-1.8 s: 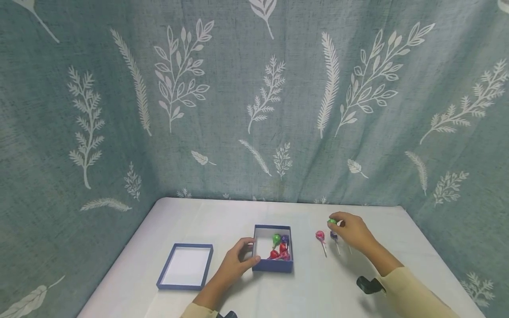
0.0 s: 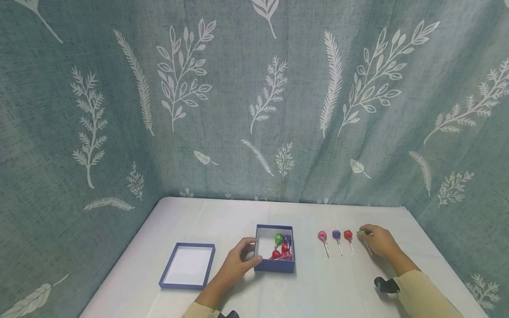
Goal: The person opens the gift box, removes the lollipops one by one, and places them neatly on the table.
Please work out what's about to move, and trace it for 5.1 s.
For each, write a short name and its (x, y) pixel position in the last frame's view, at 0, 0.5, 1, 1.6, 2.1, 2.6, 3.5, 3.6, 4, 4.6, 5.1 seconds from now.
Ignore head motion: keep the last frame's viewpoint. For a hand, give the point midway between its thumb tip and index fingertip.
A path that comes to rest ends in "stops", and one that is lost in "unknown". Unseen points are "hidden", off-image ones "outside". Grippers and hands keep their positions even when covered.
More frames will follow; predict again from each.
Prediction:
red lollipop: (276, 254) (276, 254) (276, 254) (276, 254) (276, 254) (276, 254) (276, 254) (274, 253) (273, 252) (286, 230) (309, 225)
right hand: (352, 231) (353, 232) (355, 235) (354, 230) (333, 224) (300, 229) (266, 253) (266, 254) (265, 253) (276, 230) (301, 225)

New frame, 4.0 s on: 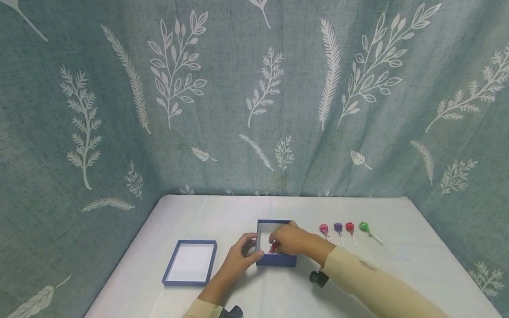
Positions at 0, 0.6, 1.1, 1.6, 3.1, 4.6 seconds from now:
red lollipop: (274, 246) (286, 225) (310, 219) (331, 215) (385, 216) (383, 226)
right hand: (266, 247) (277, 225) (302, 219) (322, 214) (373, 213) (373, 226)

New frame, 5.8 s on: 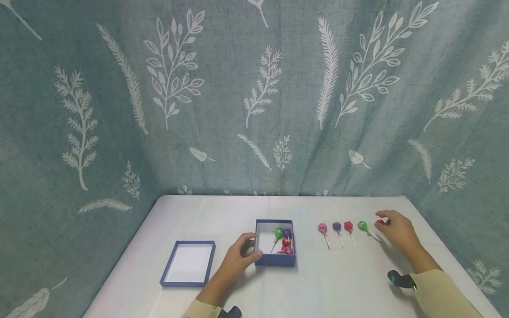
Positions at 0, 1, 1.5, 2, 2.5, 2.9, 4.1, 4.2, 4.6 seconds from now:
purple lollipop: (287, 233) (287, 233) hidden hidden hidden hidden (286, 222) (289, 220) (306, 220)
green lollipop: (278, 234) (278, 234) (278, 234) (273, 235) (268, 236) (267, 241) stops
right hand: (368, 219) (297, 216) (264, 226) (257, 234) (259, 234) (262, 238) (274, 219) (279, 216) (296, 216)

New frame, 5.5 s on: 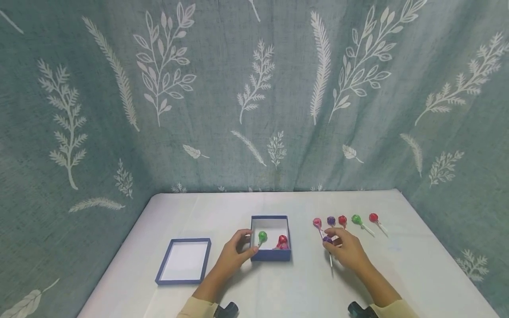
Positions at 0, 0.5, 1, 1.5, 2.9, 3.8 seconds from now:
purple lollipop: (328, 242) (327, 253) (328, 256) (329, 256) hidden (324, 257)
right hand: (318, 237) (318, 248) (319, 255) (319, 253) (255, 224) (248, 231)

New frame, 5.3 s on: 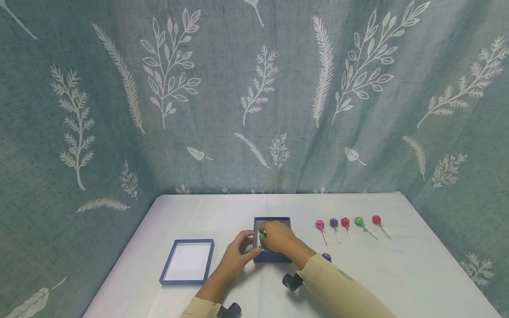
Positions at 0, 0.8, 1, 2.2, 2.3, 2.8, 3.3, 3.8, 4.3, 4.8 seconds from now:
green lollipop: (263, 235) (273, 222) (276, 223) (314, 234) (316, 235) (327, 243) (338, 248) (344, 255) stops
right hand: (254, 234) (263, 220) (266, 220) (303, 231) (306, 233) (317, 238) (328, 244) (333, 252) stops

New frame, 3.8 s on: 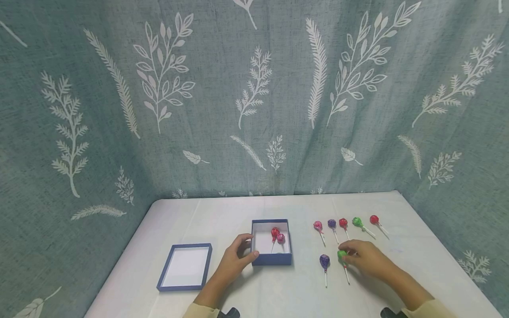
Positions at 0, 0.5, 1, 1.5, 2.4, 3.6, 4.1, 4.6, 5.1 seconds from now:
pink lollipop: (281, 239) (281, 239) (281, 239) (281, 239) (281, 239) hidden hidden (281, 230) (282, 226)
right hand: (332, 253) (333, 256) (333, 255) (321, 251) (285, 236) (271, 241) (270, 241) (270, 230) (270, 224)

